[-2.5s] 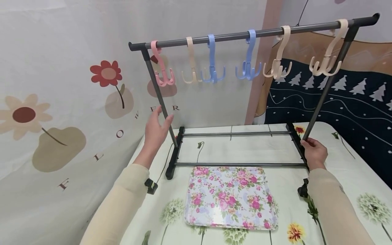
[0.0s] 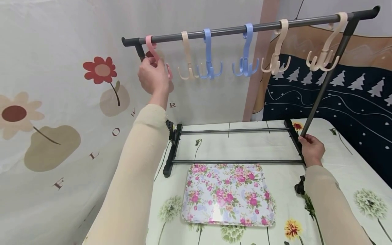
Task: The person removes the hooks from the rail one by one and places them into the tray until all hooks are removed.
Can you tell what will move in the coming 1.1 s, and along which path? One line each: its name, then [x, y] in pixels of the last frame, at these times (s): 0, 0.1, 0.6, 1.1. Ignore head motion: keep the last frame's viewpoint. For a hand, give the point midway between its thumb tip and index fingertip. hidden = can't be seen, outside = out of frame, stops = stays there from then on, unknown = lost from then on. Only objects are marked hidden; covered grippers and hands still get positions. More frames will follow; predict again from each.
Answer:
pink plastic hook: [158, 60] [158, 60] [157, 54] [156, 52]
left hand: [152, 57] [152, 57] [152, 52] [152, 49]

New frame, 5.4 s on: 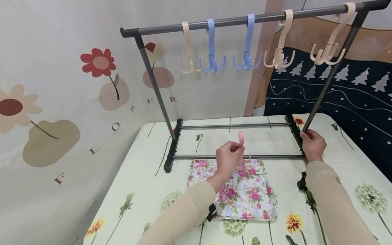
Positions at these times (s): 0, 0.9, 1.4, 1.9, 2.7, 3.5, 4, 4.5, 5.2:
pink plastic hook: [242, 149] [253, 161] [251, 163] stops
left hand: [239, 147] [248, 159] [247, 161] [239, 157] [223, 134] [191, 99] [175, 72] [177, 46] [180, 41]

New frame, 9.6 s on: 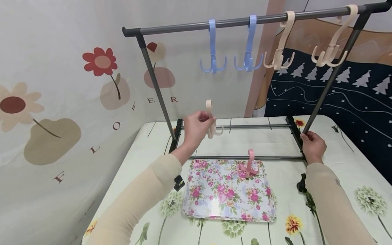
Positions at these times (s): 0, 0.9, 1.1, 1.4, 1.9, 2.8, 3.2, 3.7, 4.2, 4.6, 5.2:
beige plastic hook: [211, 120] [225, 153] [227, 159] [229, 163] stops
left hand: [208, 119] [222, 150] [224, 156] [225, 160] [226, 162] [215, 155] [206, 135] [191, 95] [197, 60] [208, 46] [208, 41]

